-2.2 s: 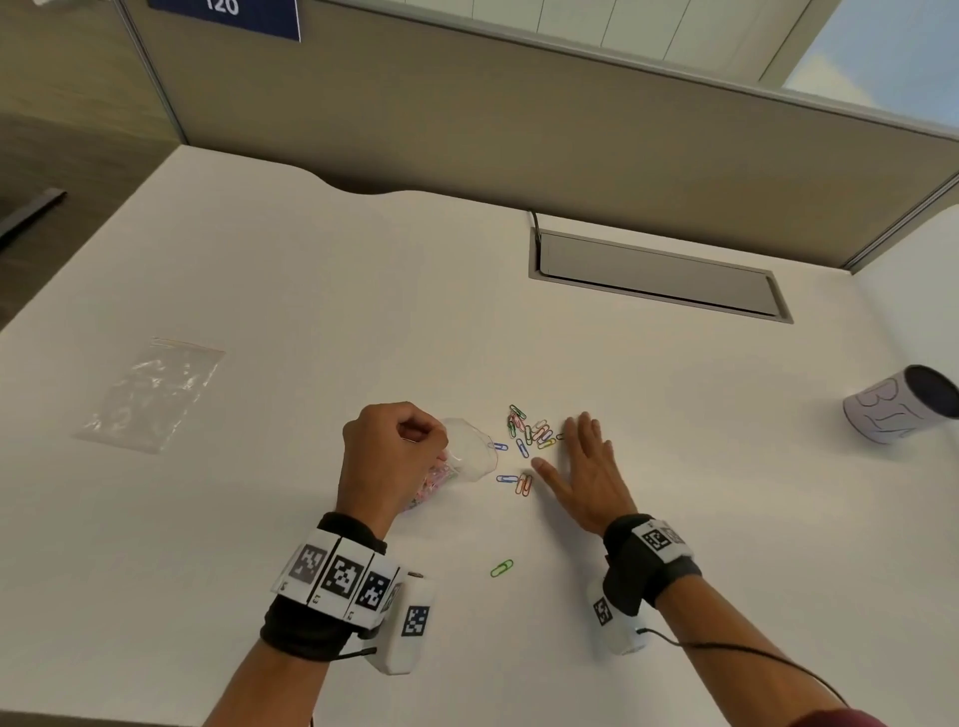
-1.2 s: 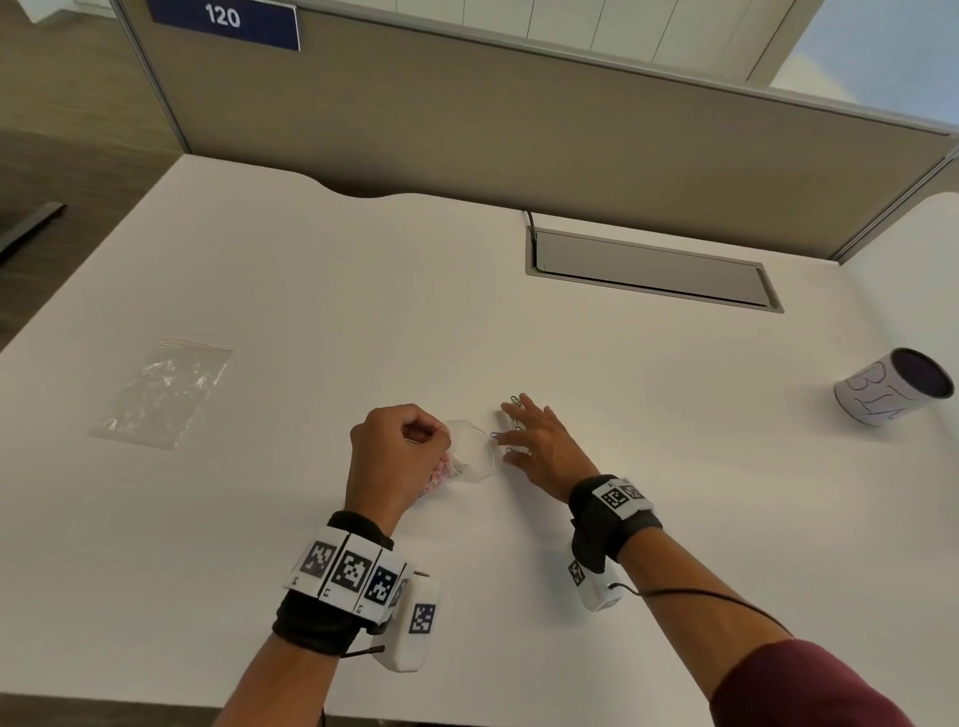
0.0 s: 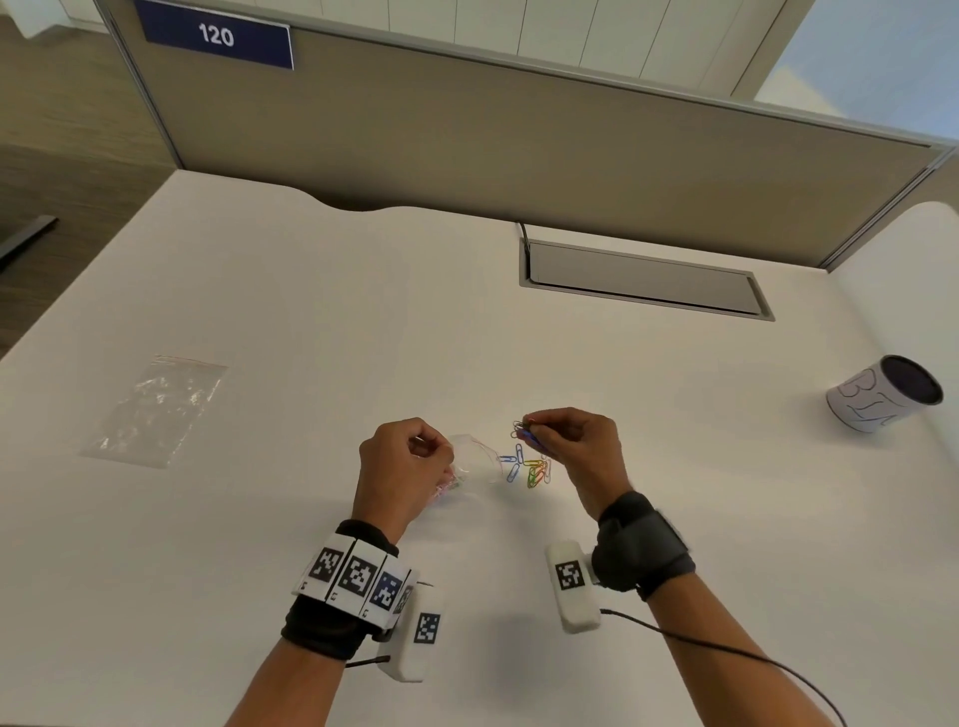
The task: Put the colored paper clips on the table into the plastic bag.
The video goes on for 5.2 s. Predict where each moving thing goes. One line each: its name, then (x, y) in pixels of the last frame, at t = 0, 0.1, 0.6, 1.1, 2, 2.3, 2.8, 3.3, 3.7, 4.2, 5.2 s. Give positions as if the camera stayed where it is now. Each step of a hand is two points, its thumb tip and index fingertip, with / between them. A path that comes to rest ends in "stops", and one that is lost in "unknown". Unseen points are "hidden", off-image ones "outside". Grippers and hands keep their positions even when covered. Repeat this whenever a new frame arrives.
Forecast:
bunch of colored paper clips: (526, 457) (524, 457) (528, 461) (532, 464) (513, 474) (517, 475) (517, 475) (518, 475) (510, 460) (505, 477) (466, 473)
right hand: (538, 432)/(531, 424) (523, 438)/(514, 429) (483, 456)/(464, 451) (544, 486)/(560, 455) (538, 474)/(528, 480) (539, 468)/(533, 466) (473, 465)/(455, 459) (538, 506)/(540, 475) (500, 484)/(507, 450) (514, 473)/(512, 474) (477, 465)/(461, 461)

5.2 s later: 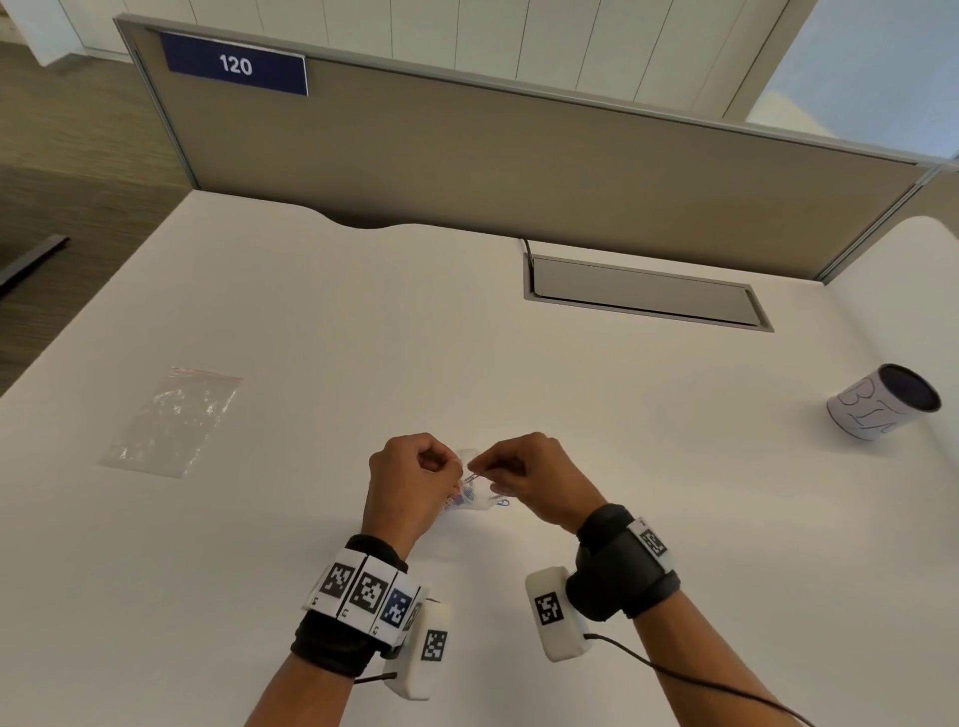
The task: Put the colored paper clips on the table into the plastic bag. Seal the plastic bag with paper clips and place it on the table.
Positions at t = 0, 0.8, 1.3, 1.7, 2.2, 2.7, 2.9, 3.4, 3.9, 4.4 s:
clear zip bag with paper clips: (470, 486) (464, 475) (468, 472) (463, 466) (485, 453) (505, 490) (506, 489) (507, 492) (512, 486) (499, 486)
bunch of colored paper clips: (478, 480) (495, 499) (509, 452) hidden hidden hidden hidden hidden hidden hidden
left hand: (458, 460)/(455, 463) (443, 453)/(444, 456) (448, 451)/(448, 454) (448, 442)/(447, 444) (480, 439)/(470, 405) (486, 469)/(480, 461) (491, 464)/(490, 447) (486, 470)/(488, 439) (481, 459)/(469, 421) (498, 457)/(484, 421)
right hand: (488, 472)/(473, 468) (505, 499)/(506, 495) (516, 458)/(506, 454) (461, 491)/(472, 486) (506, 453)/(499, 452) (534, 492)/(541, 467) (526, 513)/(535, 470) (548, 463)/(553, 450) (530, 463)/(527, 470) (523, 457)/(530, 457)

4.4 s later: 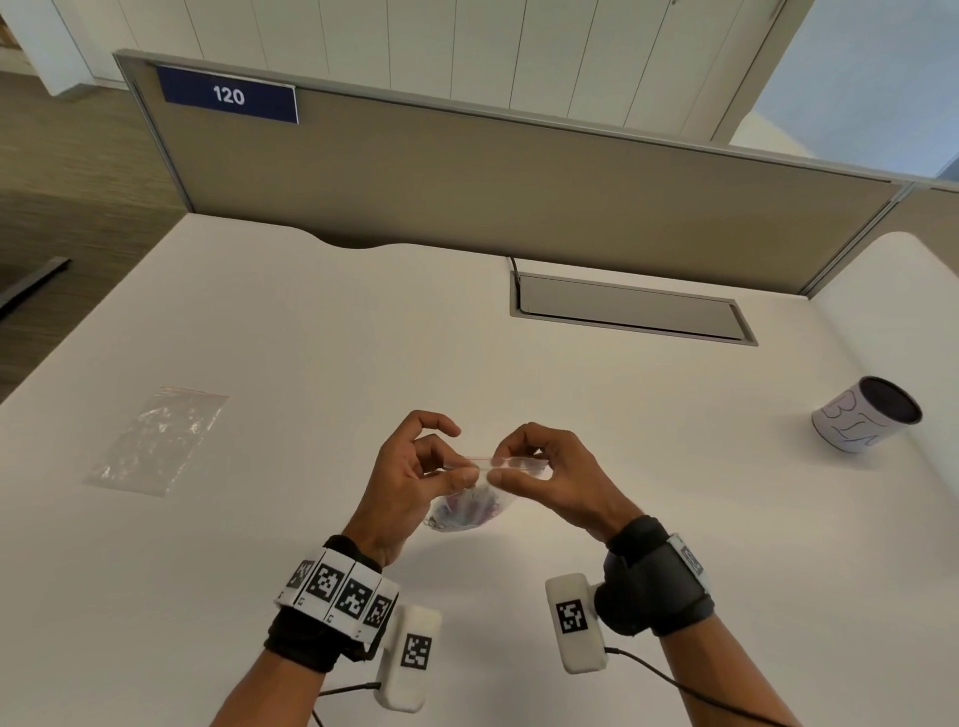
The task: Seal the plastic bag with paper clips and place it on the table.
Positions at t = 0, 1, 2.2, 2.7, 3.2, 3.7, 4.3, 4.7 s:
clear zip bag with paper clips: (472, 501) (465, 505) (461, 515) (469, 512) (465, 503) (461, 497) (454, 493) (440, 496)
left hand: (471, 472)/(457, 436) (464, 471)/(440, 439) (465, 472)/(442, 440) (475, 475)/(451, 437) (471, 472)/(442, 440) (463, 467)/(433, 438) (452, 462)/(419, 436) (436, 466)/(404, 436)
right hand: (495, 472)/(503, 472) (482, 469)/(487, 472) (481, 481)/(484, 479) (487, 480)/(490, 479) (492, 477)/(499, 478) (497, 476)/(504, 476) (501, 467)/(503, 469) (480, 468)/(480, 473)

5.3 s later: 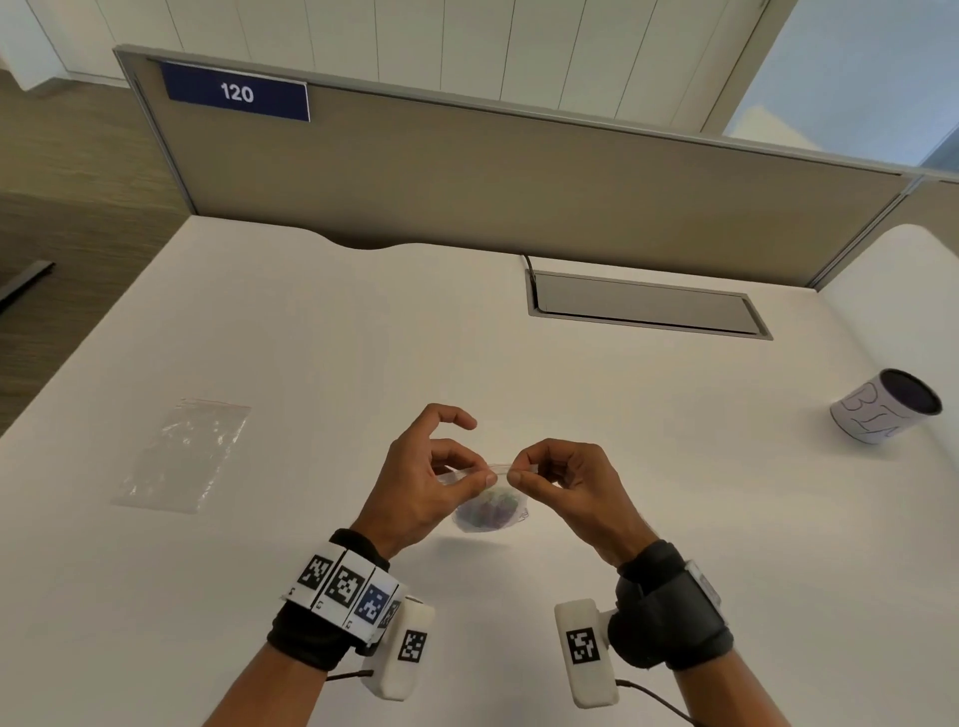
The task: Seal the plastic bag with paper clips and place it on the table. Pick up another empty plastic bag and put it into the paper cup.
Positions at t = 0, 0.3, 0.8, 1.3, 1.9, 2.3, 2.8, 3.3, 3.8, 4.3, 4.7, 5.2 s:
clear zip bag with paper clips: (490, 502) (508, 469) (512, 372) (493, 318) (484, 300) (496, 292) (500, 294) stops
left hand: (494, 474)/(472, 425) (514, 438)/(489, 393) (511, 370)/(508, 375) (500, 342)/(471, 318) (487, 342)/(481, 308) (497, 336)/(495, 302) (497, 339)/(493, 320) unknown
right hand: (514, 472)/(516, 474) (523, 451)/(514, 439) (534, 341)/(525, 342) (501, 318)/(513, 311) (491, 326)/(487, 300) (504, 311)/(509, 299) (501, 318)/(505, 293) unknown

